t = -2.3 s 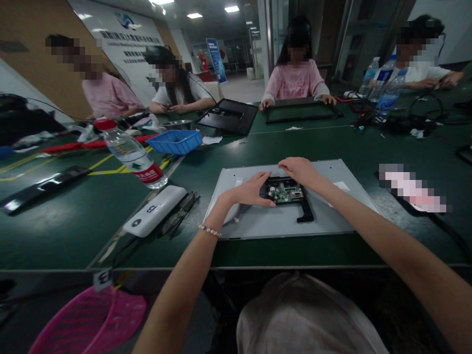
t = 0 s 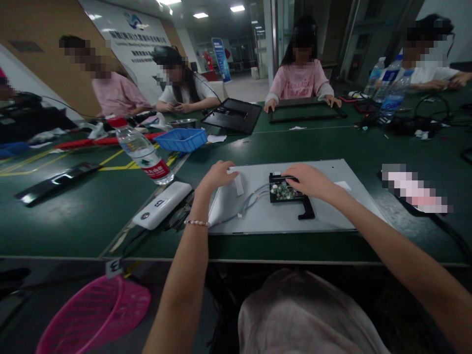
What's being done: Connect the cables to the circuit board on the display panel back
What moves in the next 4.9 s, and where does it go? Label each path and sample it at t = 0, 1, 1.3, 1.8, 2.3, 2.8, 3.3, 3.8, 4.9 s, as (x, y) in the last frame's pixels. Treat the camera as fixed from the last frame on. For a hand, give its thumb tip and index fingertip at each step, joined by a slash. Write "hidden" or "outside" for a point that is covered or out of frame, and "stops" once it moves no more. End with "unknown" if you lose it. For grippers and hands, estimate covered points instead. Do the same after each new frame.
long white tape strip: (238, 184) (254, 199) (254, 198) (254, 197) (256, 203) (258, 203) (258, 203) (259, 195) (259, 195)
short white tape strip: hidden (322, 186) (322, 186) (322, 186) (322, 186) (324, 187) (324, 187) (312, 189) (311, 190)
left hand: (238, 174)/(237, 168) (251, 191)/(250, 189) (253, 191)/(250, 187) (259, 185)/(257, 183) (258, 203)/(253, 197) (259, 205)/(252, 196) (258, 205)/(252, 197) (280, 177)/(280, 182) (306, 193)/(311, 195)
right hand: (288, 180)/(282, 178) (274, 197)/(262, 191) (269, 201)/(260, 198) (263, 214)/(258, 212) (262, 221)/(265, 219) (309, 179)/(305, 178) (322, 185)/(321, 186) (314, 189)/(312, 187) (309, 193)/(307, 190)

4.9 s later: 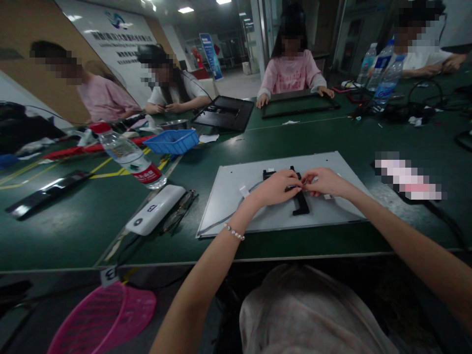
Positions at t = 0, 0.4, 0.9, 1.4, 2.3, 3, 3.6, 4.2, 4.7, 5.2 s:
long white tape strip: (245, 193) (245, 193) (245, 193) (245, 193) hidden hidden (249, 197) (237, 187) stops
short white tape strip: (305, 186) (305, 186) (305, 186) (305, 186) (317, 181) stops
left hand: (299, 189)/(304, 191) (301, 190)/(304, 191) (298, 184)/(302, 183) (285, 172)/(288, 168) (271, 171)/(272, 173) (267, 166)/(267, 168) (243, 189)/(246, 186) (246, 169)/(249, 166) (268, 168)/(269, 165) (255, 164)/(257, 162)
right hand: (303, 189)/(301, 186) (306, 187)/(304, 186) (316, 172)/(303, 166) (315, 176)/(302, 177) (318, 178)/(314, 178) (319, 175)/(317, 174) stops

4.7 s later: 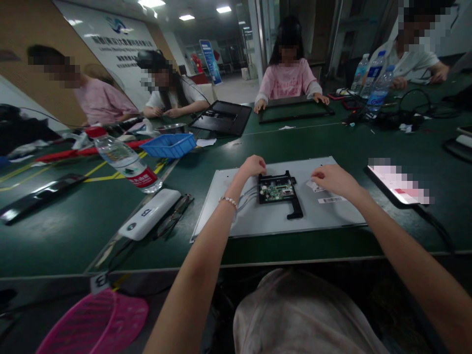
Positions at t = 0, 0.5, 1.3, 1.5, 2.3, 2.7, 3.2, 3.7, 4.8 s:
long white tape strip: (233, 191) (233, 191) (228, 200) (224, 193) stops
left hand: (264, 172)/(266, 170) (252, 169)/(253, 167) (233, 189)/(236, 193) (245, 180)/(249, 178) (261, 180)/(263, 177) stops
right hand: (313, 178)/(311, 180) (313, 179)/(312, 180) (315, 184)/(312, 183) (315, 183)/(313, 183) (317, 180)/(312, 181) (306, 174)/(302, 172) (262, 174)/(259, 171) (262, 171)/(260, 172) (318, 183)/(313, 182)

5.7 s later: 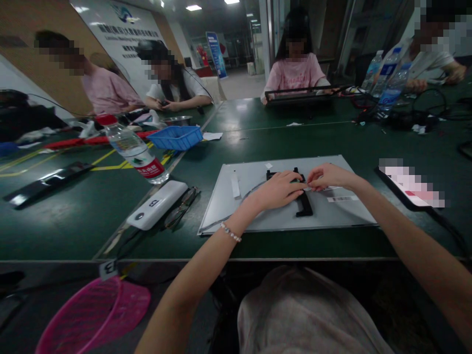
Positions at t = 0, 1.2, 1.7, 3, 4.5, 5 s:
left hand: (301, 192)/(309, 189) (266, 167)/(272, 162) (270, 159)/(275, 155) (273, 167)/(279, 170) (245, 172)/(246, 169) (234, 172)/(236, 173)
right hand: (310, 186)/(308, 186) (311, 177)/(310, 179) (311, 176)/(309, 179) (311, 177)/(309, 181) (309, 175)/(307, 179) (307, 174)/(305, 179)

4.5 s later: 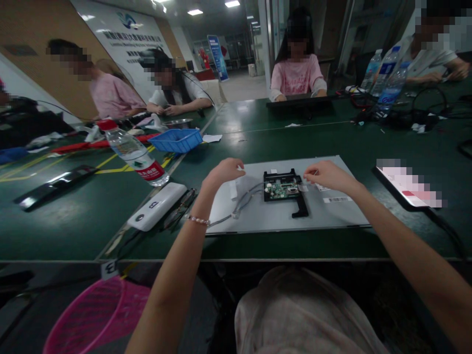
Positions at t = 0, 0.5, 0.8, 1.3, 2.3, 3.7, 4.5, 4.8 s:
long white tape strip: (240, 185) (235, 184) (248, 192) (249, 195) (251, 197) (235, 187) (235, 181) (235, 181)
short white tape strip: (302, 187) (303, 186) (303, 188) hidden hidden (313, 180) stops
left hand: (243, 173)/(244, 171) (231, 174)/(233, 175) (242, 180)/(242, 182) (243, 193)/(248, 183) (254, 201)/(250, 193) (234, 197)/(241, 199) (275, 169)/(275, 168) (276, 171)/(276, 169)
right hand: (306, 176)/(304, 180) (303, 176)/(302, 180) (297, 172)/(292, 173) (275, 197)/(263, 189) (261, 227)/(252, 216) (315, 178)/(313, 177) stops

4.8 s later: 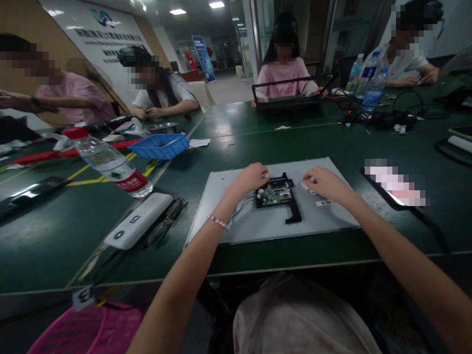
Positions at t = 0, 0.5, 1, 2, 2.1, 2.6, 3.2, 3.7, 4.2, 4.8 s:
left hand: (268, 178)/(268, 174) (269, 177)/(269, 179) (269, 177)/(270, 178) (268, 178)/(270, 178) (270, 179)/(272, 176) (270, 180)/(271, 181) (270, 180)/(273, 171) (271, 180)/(274, 178) (266, 174)/(270, 172) (279, 178)/(282, 177)
right hand: (307, 182)/(303, 182) (304, 185)/(300, 181) (304, 187)/(300, 182) (303, 191)/(297, 184) (303, 192)/(297, 184) (303, 191)/(297, 183) (302, 191)/(297, 183) (302, 191)/(297, 183) (303, 191)/(297, 183) (298, 182)/(291, 173)

